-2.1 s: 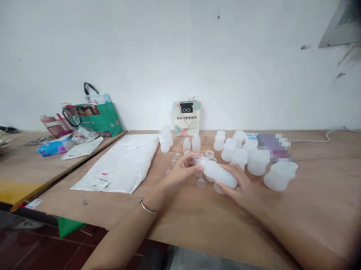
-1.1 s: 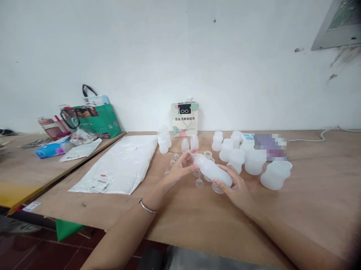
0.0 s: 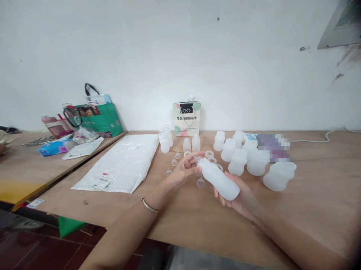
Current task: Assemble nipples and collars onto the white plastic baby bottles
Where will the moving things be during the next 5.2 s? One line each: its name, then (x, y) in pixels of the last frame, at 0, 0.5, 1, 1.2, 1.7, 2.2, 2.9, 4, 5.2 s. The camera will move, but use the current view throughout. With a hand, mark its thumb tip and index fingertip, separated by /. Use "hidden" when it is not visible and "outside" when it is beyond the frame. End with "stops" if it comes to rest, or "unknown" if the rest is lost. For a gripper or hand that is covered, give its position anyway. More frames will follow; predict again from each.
white plastic baby bottle: (220, 181) (215, 179) (218, 193) (215, 188) (213, 180) (208, 183) (211, 186) (158, 144) (159, 149)
clear collar with nipple: (201, 163) (200, 162) (205, 168) (206, 165) (215, 163) (209, 168) (211, 165) (156, 137) (158, 142)
clear dome cap: (187, 142) (187, 142) (187, 142) (187, 142) (187, 141) (184, 133) (211, 159) (156, 133) (157, 138)
left hand: (203, 168)/(205, 154) (203, 168)/(202, 153) (204, 173)/(205, 160) (200, 166)/(205, 154) (189, 144)/(187, 136) (188, 135)/(187, 129) (215, 173)/(216, 158) (161, 145)/(156, 140) (203, 182)/(204, 180)
right hand: (225, 172)/(210, 177) (218, 178)/(212, 174) (219, 188)/(207, 191) (216, 184)/(206, 185) (211, 186)/(210, 170) (206, 191)/(206, 172) (208, 191)/(205, 181) (210, 185)/(209, 169) (215, 184)/(216, 179)

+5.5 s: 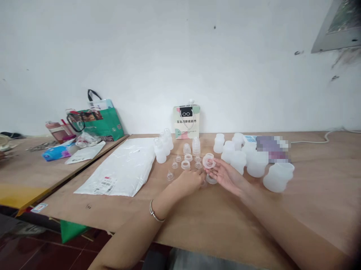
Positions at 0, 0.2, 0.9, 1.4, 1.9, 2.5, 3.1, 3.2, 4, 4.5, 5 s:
white plastic baby bottle: (237, 163) (237, 163) (237, 163) (237, 163) (237, 163) (237, 163) (237, 163) (237, 163) (231, 158) (210, 168) (208, 170)
translucent screw collar: (209, 162) (209, 161) (204, 167) (204, 166) (203, 169) (203, 168) (199, 169) (199, 170) (193, 160) (199, 159) (197, 161)
clear silicone nipple: (202, 180) (197, 167) (201, 166) (202, 166) (203, 169) (203, 168) (199, 169) (199, 170) (193, 158) stops
left hand: (200, 181)/(204, 176) (197, 173)/(199, 164) (203, 170)/(204, 167) (207, 175)/(205, 168) (207, 176)/(205, 162) (207, 173)/(202, 165) (204, 176)/(203, 165) (203, 177)/(203, 164) (197, 161)/(196, 158) (198, 161)/(201, 156) (197, 161)/(199, 160)
right hand: (212, 160)/(209, 160) (213, 161)/(209, 159) (208, 165)/(204, 163) (208, 165)/(205, 163) (204, 172)/(203, 165) (203, 172)/(203, 168) (206, 166)/(207, 168) (206, 167)/(207, 166) (224, 163)/(238, 154) (205, 175)/(212, 163) (203, 175)/(209, 168)

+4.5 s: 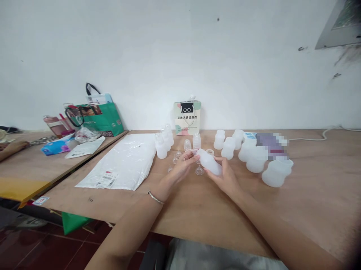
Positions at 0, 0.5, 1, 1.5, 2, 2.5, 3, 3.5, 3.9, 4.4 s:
clear silicone nipple: (197, 152) (195, 153) (193, 154) (193, 151) (195, 154) (199, 146) (198, 147) (197, 149) (198, 151) (205, 147)
right hand: (206, 170)/(213, 159) (205, 170)/(210, 163) (204, 170)/(208, 162) (205, 169)/(210, 161) (207, 169)/(210, 159) (208, 164)/(210, 157) (209, 163)/(210, 157) (206, 166)/(206, 160) (208, 165)/(203, 161) (205, 168)/(205, 155)

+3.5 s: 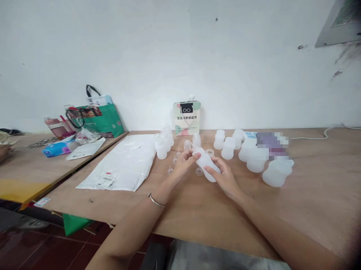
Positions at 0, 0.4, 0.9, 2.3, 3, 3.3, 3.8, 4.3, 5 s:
white plastic baby bottle: (208, 167) (208, 169) (206, 166) (202, 170) (203, 169) (198, 162) (155, 155) stops
translucent screw collar: (199, 154) (200, 156) (205, 153) (202, 157) (203, 158) (196, 152) (153, 147) stops
clear silicone nipple: (196, 149) (197, 151) (205, 147) (202, 153) (203, 154) (195, 148) (152, 143) stops
clear dome cap: (187, 145) (187, 145) (187, 143) (202, 153) (203, 155) (195, 148) (152, 144) stops
clear silicone nipple: (170, 170) (170, 170) (170, 170) (170, 170) (170, 170) (170, 170) (170, 170) (170, 170) (177, 157)
left hand: (201, 154)/(201, 154) (199, 154)/(201, 154) (186, 142)/(186, 139) (206, 159)/(206, 148) (206, 164)/(205, 149) (200, 165)/(193, 144) (160, 151)/(151, 145) (161, 145)/(148, 136) unknown
right hand: (205, 167)/(205, 160) (207, 165)/(202, 161) (205, 169)/(204, 155) (198, 175)/(200, 159) (199, 175)/(200, 159) (197, 180)/(200, 161) (197, 179)/(199, 165) (204, 167)/(203, 163) (211, 175)/(211, 170)

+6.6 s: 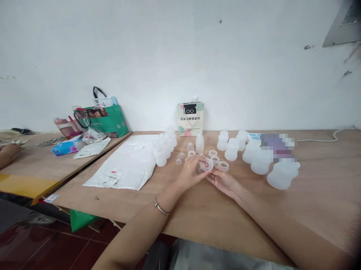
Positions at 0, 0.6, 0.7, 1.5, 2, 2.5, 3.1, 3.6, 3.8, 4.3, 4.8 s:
white plastic baby bottle: (232, 149) (232, 149) (232, 149) (232, 149) (232, 149) (218, 155) (211, 162) (213, 160) (211, 164) (213, 158) (214, 159)
translucent screw collar: (206, 164) (208, 167) (208, 168) (204, 166) (204, 163) (196, 156) (204, 152) (207, 150) (203, 152) (207, 147) (208, 148)
clear silicone nipple: (205, 164) (208, 167) (208, 168) (204, 166) (204, 161) (195, 154) (202, 150) (205, 147) (202, 148) (205, 143) (207, 143)
left hand: (211, 172)/(208, 164) (213, 172)/(211, 159) (214, 174)/(212, 161) (208, 172)/(208, 159) (208, 166)/(205, 157) (198, 158)/(196, 149) (206, 154)/(205, 150) (209, 154)/(210, 147) (207, 151)/(205, 142) (202, 148)/(200, 144) (199, 146)/(198, 147)
right hand: (208, 169)/(208, 164) (208, 170)/(207, 165) (208, 172)/(207, 166) (214, 163)/(213, 164) (226, 152)/(239, 145) (215, 160)/(223, 149) (208, 169)/(211, 156) (208, 167)/(212, 155) (206, 167)/(211, 155) (209, 166)/(214, 154) (209, 165)/(217, 154)

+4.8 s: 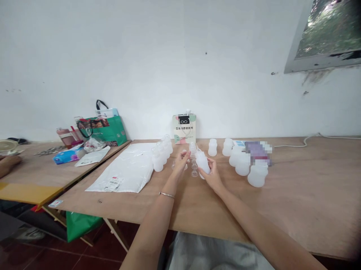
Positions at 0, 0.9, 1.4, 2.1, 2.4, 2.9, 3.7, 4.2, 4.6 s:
white plastic baby bottle: (202, 163) (200, 171) (199, 170) (199, 170) (199, 169) (200, 172) (159, 155) (152, 168) (154, 165)
translucent screw collar: (199, 154) (198, 159) (198, 162) (198, 162) (197, 161) (201, 162) (155, 150) (149, 159) (152, 157)
clear silicone nipple: (197, 149) (197, 154) (198, 158) (198, 158) (197, 156) (201, 159) (153, 147) (148, 155) (151, 152)
clear dome cap: (184, 153) (184, 153) (184, 153) (185, 137) (197, 154) (201, 159) (153, 147) (148, 155) (151, 152)
left hand: (191, 152)/(190, 154) (197, 158)/(200, 161) (182, 148)/(184, 148) (187, 139)/(184, 136) (200, 159)/(202, 151) (202, 164)/(203, 154) (163, 158)/(154, 141) (156, 163)/(145, 150) (158, 161)/(149, 148)
right hand: (199, 168)/(206, 159) (197, 171)/(195, 169) (193, 176)/(197, 163) (193, 177)/(196, 160) (193, 177)/(195, 161) (193, 176)/(195, 162) (191, 180)/(198, 169) stops

